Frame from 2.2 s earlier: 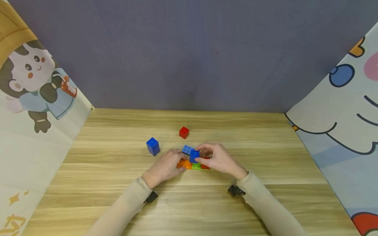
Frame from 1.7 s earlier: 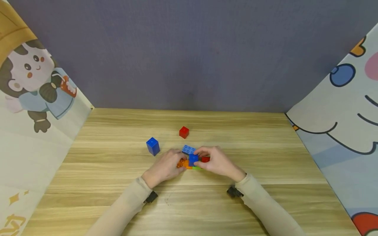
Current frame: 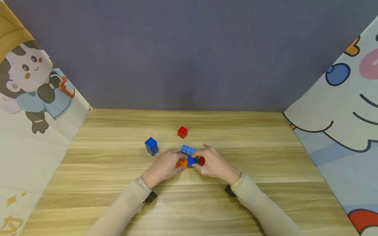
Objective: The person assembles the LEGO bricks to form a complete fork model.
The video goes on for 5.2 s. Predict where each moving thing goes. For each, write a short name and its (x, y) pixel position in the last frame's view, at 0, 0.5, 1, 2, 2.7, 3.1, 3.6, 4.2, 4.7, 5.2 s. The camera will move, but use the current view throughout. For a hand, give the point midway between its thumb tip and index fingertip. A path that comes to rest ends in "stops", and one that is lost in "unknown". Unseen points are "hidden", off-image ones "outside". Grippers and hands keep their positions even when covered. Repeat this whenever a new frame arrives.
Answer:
left hand: (186, 165) (187, 164) (187, 164) (185, 140) (186, 132) (186, 132) (186, 129) (186, 130) (185, 129) (187, 132)

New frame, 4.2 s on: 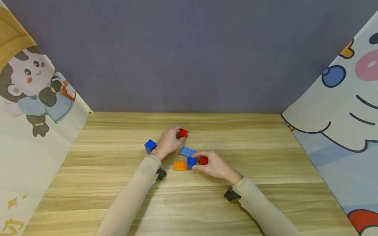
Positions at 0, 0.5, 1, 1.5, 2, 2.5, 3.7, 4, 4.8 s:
red square brick: (182, 134) (181, 133) (184, 138) (185, 140) (182, 143) (179, 151) (178, 162) stops
left hand: (185, 133) (184, 132) (186, 136) (187, 138) (185, 142) (182, 152) (182, 164) stops

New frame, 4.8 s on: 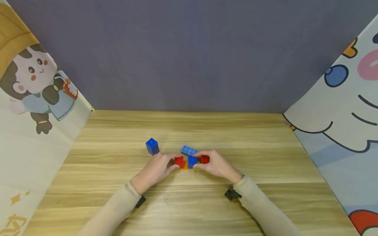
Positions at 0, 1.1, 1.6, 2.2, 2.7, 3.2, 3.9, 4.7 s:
small blue square brick: (193, 162) (198, 160) (201, 159) (209, 154) (212, 150) (212, 150) (211, 148) (206, 149)
red square brick: (180, 162) (185, 162) (188, 162) (197, 156) (200, 150) (200, 151) (199, 148) (194, 149)
flat orange plate: (185, 167) (190, 165) (194, 164) (202, 159) (205, 154) (205, 154) (203, 153) (198, 154)
green plate with red brick: (204, 160) (209, 158) (212, 156) (219, 152) (223, 148) (223, 148) (222, 148) (218, 148)
flat light blue plate: (190, 151) (190, 151) (190, 152) (187, 150) (185, 153) (186, 159) (187, 160) (190, 164)
left hand: (182, 163) (183, 152) (188, 149) (186, 151) (184, 154) (183, 160) (184, 162) (187, 153)
right hand: (194, 163) (199, 162) (203, 161) (211, 155) (215, 151) (215, 150) (213, 149) (209, 150)

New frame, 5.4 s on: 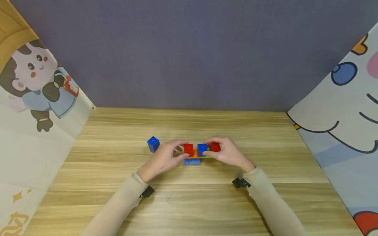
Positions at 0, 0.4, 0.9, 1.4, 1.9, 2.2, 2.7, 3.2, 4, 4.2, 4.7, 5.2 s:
small blue square brick: (203, 150) (198, 151) (194, 153) stops
red square brick: (188, 149) (184, 150) (180, 152) (179, 154) stops
flat orange plate: (194, 155) (190, 156) (186, 157) stops
green plate with red brick: (214, 148) (210, 149) (206, 151) stops
left hand: (190, 149) (185, 150) (181, 152) (180, 154) (181, 155) (181, 156) (180, 156) (186, 156) stops
right hand: (205, 150) (200, 151) (196, 153) (195, 155) (195, 156) (196, 157) (196, 155) (207, 155) (206, 156) (206, 156) (205, 154) (195, 156)

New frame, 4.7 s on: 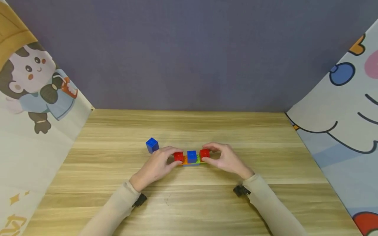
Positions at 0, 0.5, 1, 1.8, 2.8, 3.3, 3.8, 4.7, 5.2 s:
small blue square brick: (192, 156) (192, 157) (192, 157) (193, 157) (203, 146) stops
red square brick: (179, 157) (179, 157) (179, 157) (180, 157) (191, 144) stops
flat orange plate: (185, 161) (185, 161) (185, 160) (185, 161) (196, 150) stops
green plate with red brick: (204, 155) (204, 155) (204, 154) (204, 155) (215, 145) (216, 145) (216, 146) stops
flat light blue plate: (191, 165) (191, 165) (191, 165) (191, 165) (202, 154) stops
right hand: (203, 155) (194, 157) (193, 157) (194, 157) (206, 147) (207, 147) (207, 146) (211, 143) (211, 142)

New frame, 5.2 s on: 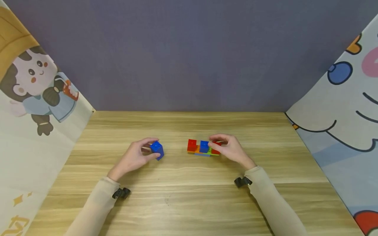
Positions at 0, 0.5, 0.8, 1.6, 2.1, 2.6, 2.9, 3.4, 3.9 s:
tall blue brick: (157, 150) (168, 155) (173, 157) (180, 158) (180, 159) (181, 159) (182, 159) (184, 159) (185, 158)
left hand: (159, 148) (171, 154) (177, 157) (184, 158) (180, 158) (180, 157) (182, 158) (183, 159) (183, 152)

